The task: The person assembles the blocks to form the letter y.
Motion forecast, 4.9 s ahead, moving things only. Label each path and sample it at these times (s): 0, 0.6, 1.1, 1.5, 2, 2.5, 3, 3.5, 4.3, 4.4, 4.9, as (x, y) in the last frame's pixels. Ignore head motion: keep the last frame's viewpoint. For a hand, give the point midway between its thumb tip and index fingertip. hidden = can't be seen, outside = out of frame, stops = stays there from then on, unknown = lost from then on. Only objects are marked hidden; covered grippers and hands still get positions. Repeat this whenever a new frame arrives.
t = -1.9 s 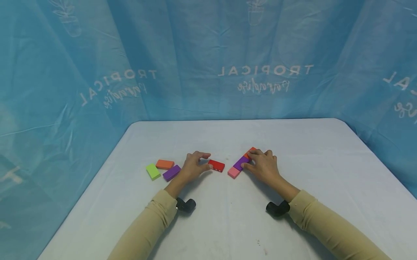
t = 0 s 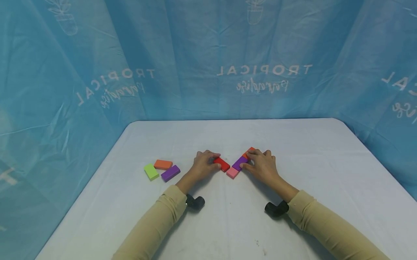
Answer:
left hand: (216, 160) (217, 161) (216, 160) (212, 159) (199, 161) (181, 163) (170, 166) (165, 171) (165, 172) (165, 172) (167, 168)

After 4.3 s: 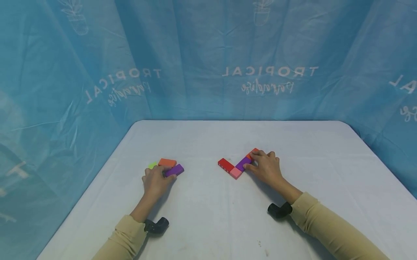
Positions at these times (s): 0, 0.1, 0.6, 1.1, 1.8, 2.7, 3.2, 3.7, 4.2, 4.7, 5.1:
purple block: (174, 171) (174, 171) (176, 167) (186, 158) (199, 153) (207, 155) (209, 158) stops
left hand: (169, 171) (169, 171) (171, 167) (181, 158) (193, 152) (201, 154) stops

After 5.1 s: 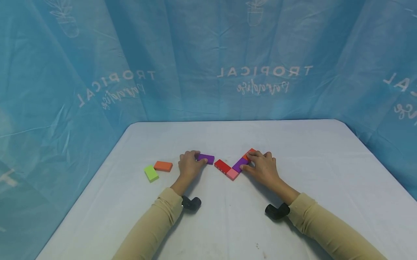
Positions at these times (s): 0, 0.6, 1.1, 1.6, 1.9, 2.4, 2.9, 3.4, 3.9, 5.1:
left hand: (199, 155) (202, 153) (204, 153) (205, 153) (205, 152) (200, 152) (182, 155) (162, 161) (148, 168) (147, 171)

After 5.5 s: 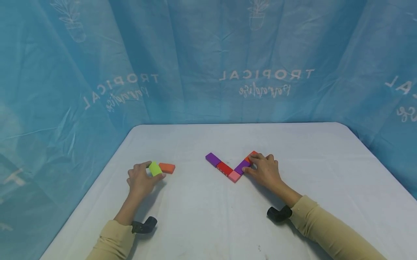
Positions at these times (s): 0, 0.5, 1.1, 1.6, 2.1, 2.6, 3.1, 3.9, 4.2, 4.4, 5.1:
lime green block: (155, 169) (176, 168) (206, 180) (219, 186) (224, 191) (223, 191) (223, 191) (223, 190) (223, 188) (223, 187) (225, 184)
left hand: (152, 168) (175, 167) (205, 179) (219, 187) (222, 191) (222, 190) (217, 189) (218, 192) (218, 191) (218, 190) (219, 187)

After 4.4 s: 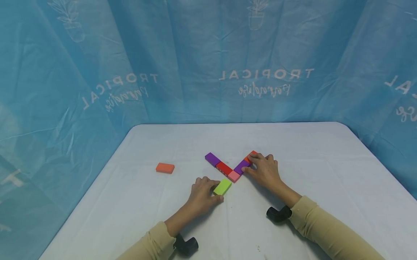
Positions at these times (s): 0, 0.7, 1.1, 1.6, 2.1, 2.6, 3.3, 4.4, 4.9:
left hand: (217, 190) (219, 187) (219, 187) (215, 182) (194, 168) (177, 163) (164, 166) stops

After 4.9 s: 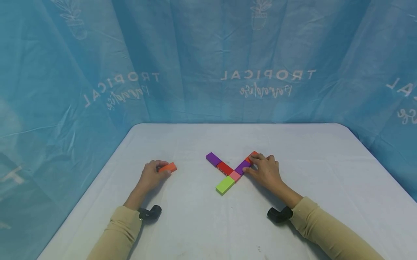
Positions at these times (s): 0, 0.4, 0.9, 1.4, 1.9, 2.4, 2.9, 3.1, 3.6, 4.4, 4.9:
orange block: (168, 168) (168, 169) (176, 169) (189, 176) (201, 187) (206, 196) (208, 198) stops
left hand: (164, 167) (165, 168) (172, 168) (186, 175) (197, 187) (204, 195) (206, 198) (207, 198) (205, 197) (203, 201) (205, 201)

